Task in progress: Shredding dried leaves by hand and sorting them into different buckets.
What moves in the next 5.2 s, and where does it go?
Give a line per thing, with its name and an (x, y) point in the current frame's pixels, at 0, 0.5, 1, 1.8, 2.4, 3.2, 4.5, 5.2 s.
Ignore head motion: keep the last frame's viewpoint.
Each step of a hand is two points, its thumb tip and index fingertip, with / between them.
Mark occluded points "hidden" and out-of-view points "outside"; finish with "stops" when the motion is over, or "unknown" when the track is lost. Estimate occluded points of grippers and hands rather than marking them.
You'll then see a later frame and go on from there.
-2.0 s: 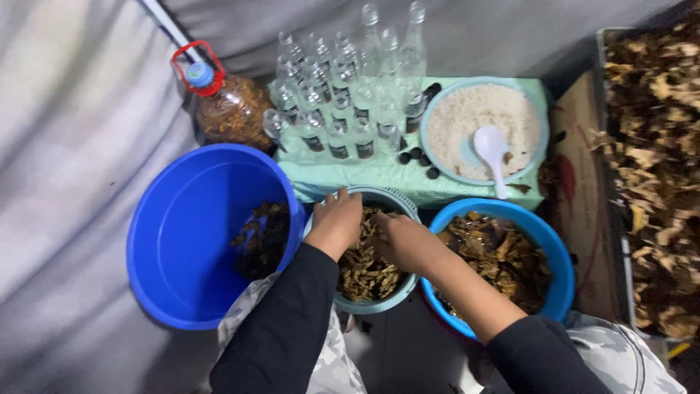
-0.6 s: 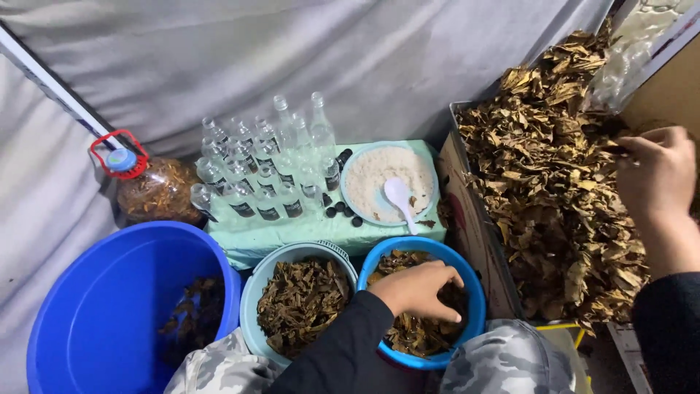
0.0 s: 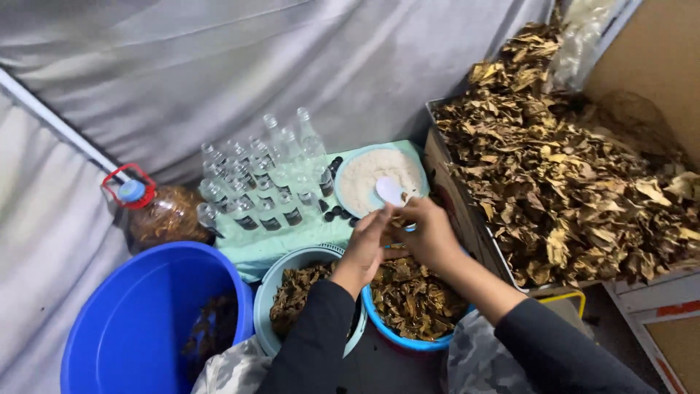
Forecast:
handful of dried brown leaves: (395, 223) (378, 252) (382, 257) (386, 252) (341, 262) (321, 278) (327, 279) (324, 273)
left hand: (402, 208)/(406, 218) (383, 245)/(378, 254) (381, 247)/(381, 252) (385, 252)/(389, 255) (351, 273)/(337, 251) (313, 278)/(313, 287) (320, 285)/(317, 296) (317, 283)/(315, 292)
right hand: (397, 230)/(398, 227) (498, 188)/(480, 164) (529, 167)/(512, 153) (611, 133)/(617, 123) (345, 264)/(336, 259) (323, 288)/(313, 248) (333, 282)/(327, 276) (336, 284)/(335, 285)

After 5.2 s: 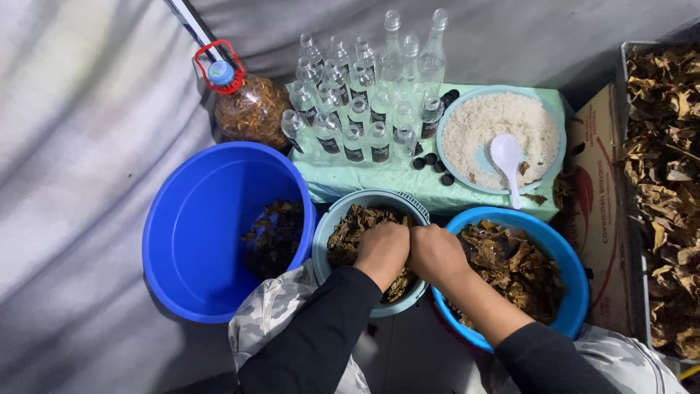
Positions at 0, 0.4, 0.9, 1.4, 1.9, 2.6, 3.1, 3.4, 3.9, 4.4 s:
handful of dried brown leaves: (408, 230) (413, 240) (411, 236) (408, 240) (410, 242) (408, 240) (407, 237) (408, 226) (406, 236) (403, 244)
left hand: (397, 239)/(393, 248) (399, 241)/(403, 216) (398, 236)/(393, 248) (393, 243)/(389, 247) (399, 243)/(397, 241) (399, 244)/(395, 251) (401, 249)/(395, 247) (404, 246)/(398, 256) (394, 243)/(390, 249) (392, 245)/(390, 225)
right hand: (418, 247)/(417, 247) (418, 241)/(416, 228) (419, 243)/(415, 243) (413, 251)/(410, 227) (412, 250)/(417, 245) (414, 251)/(409, 226) (415, 242)/(413, 229) (412, 244)/(410, 220) (413, 245)/(412, 240) (407, 255)/(404, 225)

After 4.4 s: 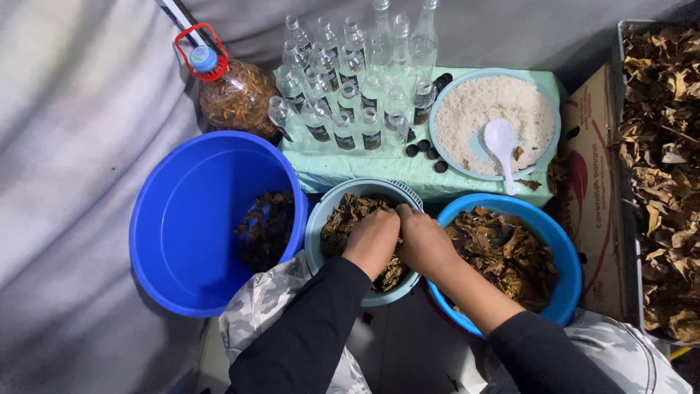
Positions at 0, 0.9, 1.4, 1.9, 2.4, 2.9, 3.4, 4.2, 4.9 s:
handful of dried brown leaves: (399, 230) (397, 229) (404, 226) (402, 224) (394, 219) (376, 210) hidden hidden hidden
left hand: (388, 231)/(386, 211) (381, 223)/(381, 203) (391, 220)/(388, 234) (393, 242)/(393, 198) (380, 211)/(379, 210) (363, 202)/(364, 186) (349, 211)/(358, 187) (363, 199)/(354, 181) (636, 275)/(658, 215)
right hand: (404, 240)/(401, 210) (408, 241)/(399, 209) (406, 234)/(406, 229) (411, 230)/(408, 215) (399, 220)/(408, 219) (381, 210)/(383, 199) (374, 229)/(370, 194) (409, 223)/(416, 207) (675, 246)/outside

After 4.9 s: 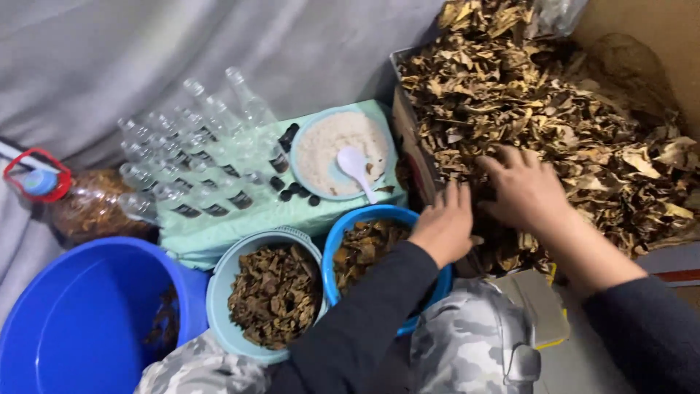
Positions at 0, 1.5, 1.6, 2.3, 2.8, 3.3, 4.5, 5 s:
handful of dried brown leaves: hidden (525, 125) (533, 118) (518, 135) (552, 107) (450, 149) (281, 265) (284, 265)
left hand: (468, 240)/(460, 188) (496, 196)/(487, 159) (496, 194)/(486, 161) (501, 154)/(493, 148) (491, 160)/(482, 156) (425, 159)/(429, 143) (278, 277)/(283, 275) (277, 277)/(275, 258)
right hand: (485, 205)/(486, 162) (552, 125)/(547, 118) (566, 119)/(563, 107) (543, 137)/(537, 123) (579, 98)/(574, 91) (460, 158)/(451, 152) (287, 270)/(285, 266) (292, 265)/(285, 257)

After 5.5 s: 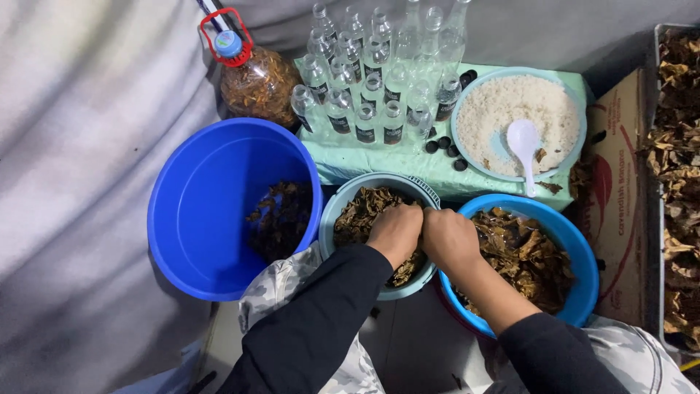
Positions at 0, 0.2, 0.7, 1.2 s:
left hand: (410, 217)/(407, 230) (415, 214)/(417, 212) (412, 214)/(409, 226) (405, 211)/(408, 201)

